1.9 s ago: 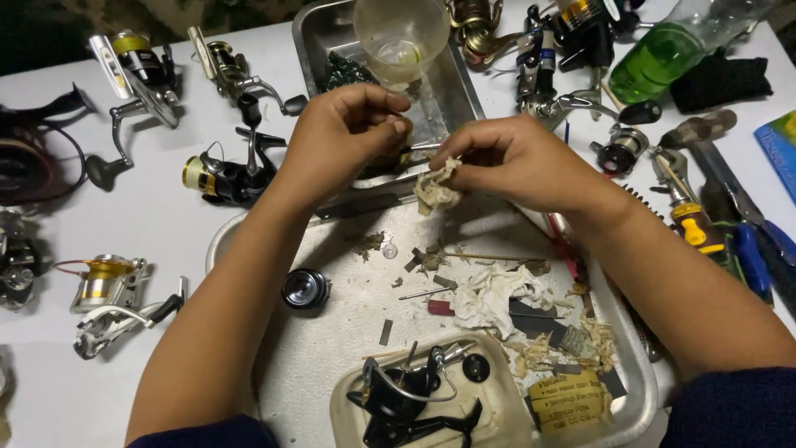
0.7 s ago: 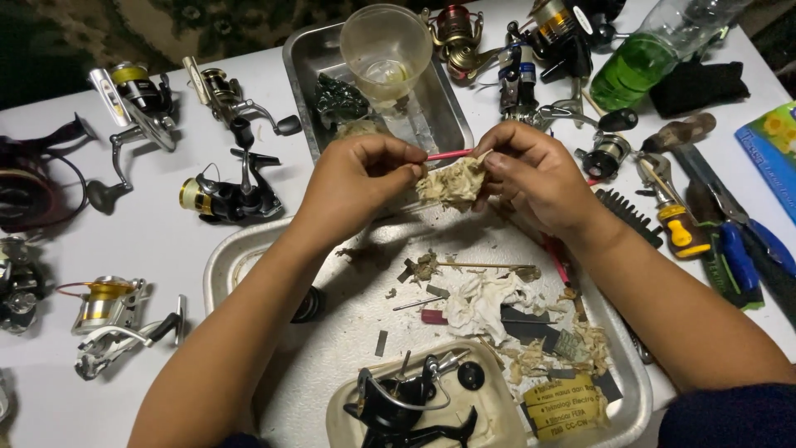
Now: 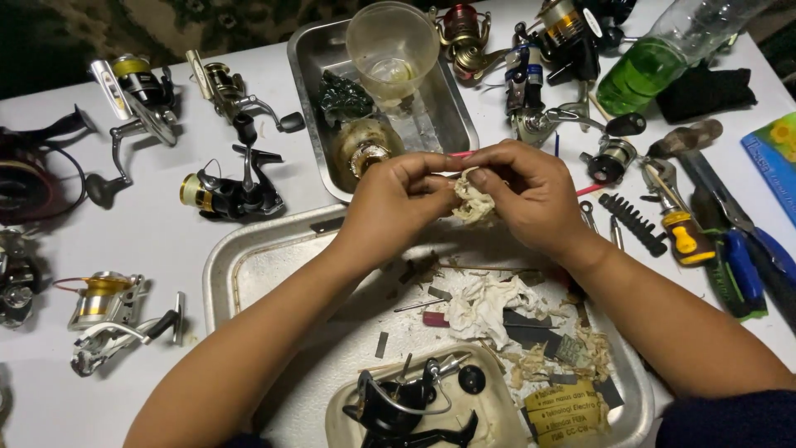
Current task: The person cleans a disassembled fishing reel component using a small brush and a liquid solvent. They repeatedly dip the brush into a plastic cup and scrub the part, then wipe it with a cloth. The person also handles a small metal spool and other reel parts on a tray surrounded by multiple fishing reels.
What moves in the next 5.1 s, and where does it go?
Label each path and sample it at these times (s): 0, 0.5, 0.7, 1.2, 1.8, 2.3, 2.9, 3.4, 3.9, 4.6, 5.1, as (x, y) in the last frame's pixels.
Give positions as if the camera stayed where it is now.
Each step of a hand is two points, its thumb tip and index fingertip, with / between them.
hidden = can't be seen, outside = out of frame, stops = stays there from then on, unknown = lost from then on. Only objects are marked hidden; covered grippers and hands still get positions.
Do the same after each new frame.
crumpled stained beige tissue: (473, 199) (463, 185) (452, 165) (452, 172) (458, 180) (458, 186) (460, 182) (458, 183) (457, 181) (452, 194) (451, 197)
left hand: (453, 201)/(462, 165) (460, 197)/(453, 154) (449, 170)/(442, 131) (443, 193)/(442, 113) (460, 193)/(464, 163) (449, 194)/(456, 179) (458, 203)/(460, 193) (462, 201)/(460, 154) (448, 190)/(452, 181) (445, 197)/(447, 190) (448, 208)/(448, 195)
right hand: (469, 165)/(462, 157) (475, 164)/(479, 145) (477, 167)/(476, 171) (460, 183)/(459, 164) (466, 181)/(463, 155) (473, 180)/(466, 172) (467, 180)/(466, 186) (470, 184)/(472, 197) (454, 192)/(458, 199) (460, 186)/(459, 202) (468, 183)/(464, 198)

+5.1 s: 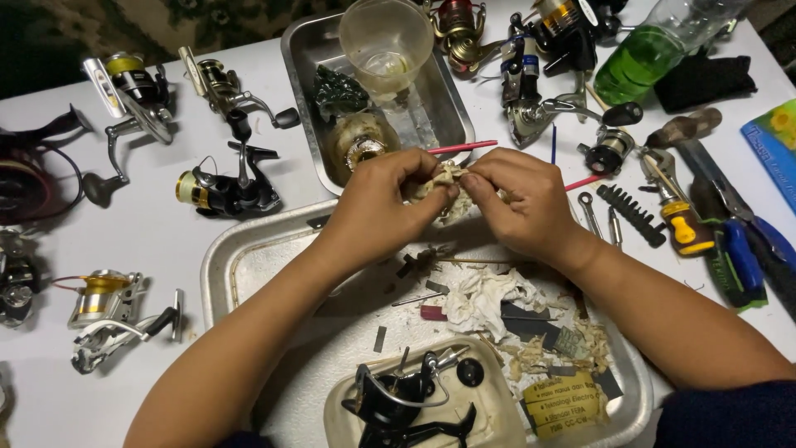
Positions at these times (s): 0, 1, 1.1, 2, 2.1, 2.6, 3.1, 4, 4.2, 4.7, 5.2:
crumpled stained beige tissue: (446, 190) (449, 187) (449, 191) (452, 185) (451, 187) (450, 197) (461, 186) (435, 209) (438, 211) (424, 208) (432, 181)
left hand: (444, 201)/(444, 188) (439, 189)/(446, 177) (436, 193)/(444, 182) (434, 194)/(441, 188) (440, 201)/(441, 184) (442, 191)/(449, 180) (449, 204)/(454, 160) (365, 136)/(395, 72) (359, 132)/(388, 73) (304, 104)/(349, 65) (322, 108)/(377, 67)
right hand: (463, 176)/(460, 191) (452, 186)/(450, 197) (451, 190)/(451, 201) (451, 189)/(458, 207) (452, 188)/(460, 207) (450, 193)/(453, 206) (471, 172)/(485, 209) (455, 211)/(433, 212) (460, 216)/(440, 213) (443, 221)/(430, 224) (453, 195)/(450, 184)

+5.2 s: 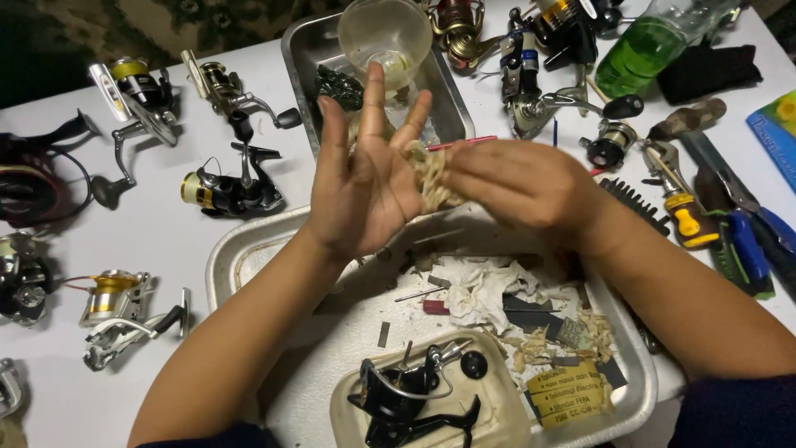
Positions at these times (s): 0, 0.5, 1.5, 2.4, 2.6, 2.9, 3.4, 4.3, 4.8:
crumpled stained beige tissue: (432, 177) (446, 165) (485, 152) (439, 200) (449, 176) (440, 212) (473, 188) (412, 197) (482, 216)
left hand: (320, 106)/(374, 64) (317, 114)/(381, 73) (499, 329)/(536, 258) (450, 303)/(528, 261) (449, 319)/(512, 265) (457, 281)/(503, 268) (446, 314)/(506, 280) (452, 270)/(460, 261) (397, 238)/(491, 269)
right hand: (453, 190)/(449, 178) (476, 185)/(456, 174) (503, 151)/(485, 140) (483, 236)/(455, 205) (477, 204)/(452, 183) (477, 241)/(450, 219) (509, 188)/(473, 182) (435, 211)/(410, 202) (492, 216)/(472, 222)

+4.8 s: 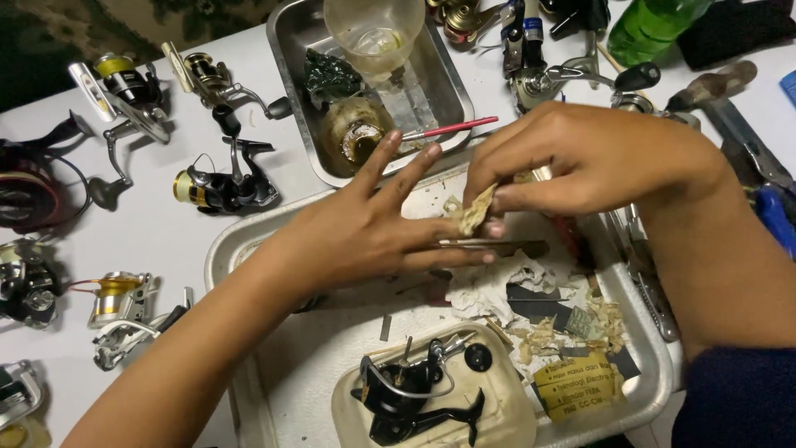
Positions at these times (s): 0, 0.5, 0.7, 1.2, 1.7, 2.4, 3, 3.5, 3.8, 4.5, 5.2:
crumpled stained beige tissue: (475, 209) (465, 167) (404, 183) (468, 151) (450, 143) (432, 182) (465, 68) (420, 163) (470, 117) (419, 168) (434, 165)
left hand: (393, 231)/(489, 263) (373, 237)/(465, 236) (397, 246)/(479, 255) (415, 253)/(467, 254) (440, 320)/(477, 244) (429, 291)/(407, 126) (439, 332)/(409, 182) (449, 288)/(439, 161) (422, 282)/(410, 145) (444, 270)/(485, 161) (457, 184)/(439, 100)
right hand: (485, 210)/(466, 216) (493, 161)/(465, 151) (431, 191)/(405, 188) (498, 140)/(472, 125) (479, 139)/(450, 125) (434, 156)/(421, 164) (453, 115)/(434, 92) (434, 165)/(409, 161) (483, 103)/(455, 92) (425, 181)/(403, 178) (455, 145)/(464, 118)

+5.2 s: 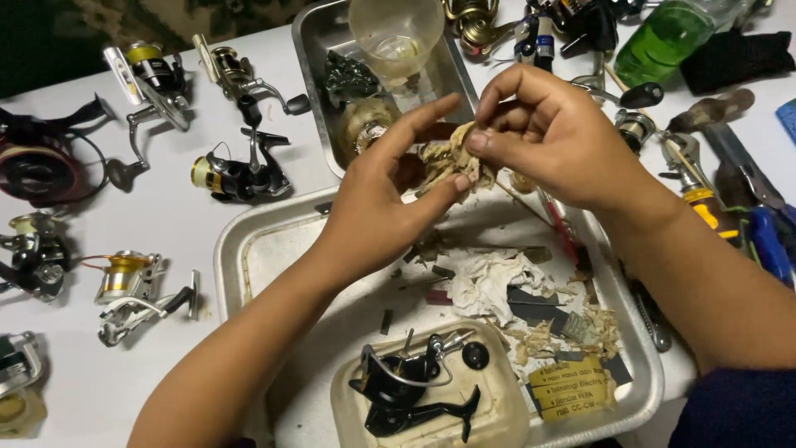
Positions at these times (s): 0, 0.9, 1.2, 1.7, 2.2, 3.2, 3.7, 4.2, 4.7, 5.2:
crumpled stained beige tissue: (450, 162) (436, 199) (441, 197) (429, 199) (435, 203) (441, 217) (461, 235) (450, 250) stops
small brown washer: hidden hidden hidden hidden hidden hidden (467, 150) (487, 156) (466, 182) (445, 207)
left hand: (473, 179)/(460, 100) (428, 197)/(444, 161) (432, 198)/(443, 161) (437, 199)/(443, 160) (430, 197)/(443, 160) (434, 204)/(443, 179) (461, 240)/(475, 221) (395, 173)/(409, 139) (298, 257)/(304, 224) (316, 319)/(297, 254)
right hand: (471, 145)/(481, 120) (450, 196)/(443, 171) (464, 174)/(453, 178) (443, 204)/(448, 191) (458, 187)/(453, 177) (446, 189)/(443, 173) (476, 157)/(466, 134) (480, 164)/(469, 143) (439, 240)/(433, 230) (378, 247)/(369, 245)

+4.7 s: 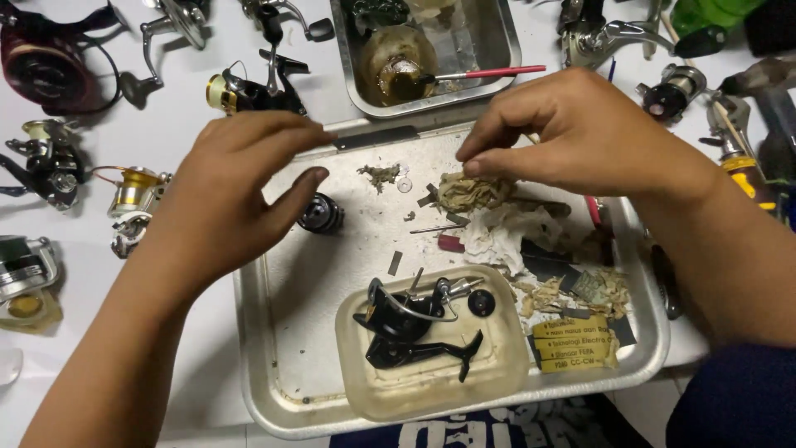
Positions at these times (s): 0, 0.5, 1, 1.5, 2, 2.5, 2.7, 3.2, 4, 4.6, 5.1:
black and silver reel spool: (320, 213) (316, 215) (321, 217) (393, 209) (404, 203) (415, 202) (412, 206) (412, 209) (403, 194) (409, 204) (409, 205)
small brown washer: (501, 115) (475, 141) (451, 166) (445, 160) (439, 153) (434, 148) (428, 174) (412, 205) (408, 167) (407, 200) (407, 200)
left hand: (321, 173)/(329, 138) (329, 249)/(315, 182) (331, 248)/(325, 198) (395, 240)/(403, 187) (404, 233)/(416, 182) (420, 230)/(430, 182) (419, 234)/(428, 188) (423, 236)/(427, 191) (416, 224)/(414, 178) (420, 229)/(421, 184) (419, 228)/(421, 183)
right hand: (468, 169)/(462, 159) (403, 173)/(393, 172) (445, 151)/(435, 152) (479, 158)/(464, 129) (447, 152)/(433, 131) (446, 152)/(424, 115) (438, 162)/(423, 161) (422, 201)/(418, 200) (420, 170)/(414, 159) (425, 205)/(410, 194) (426, 208)/(412, 196)

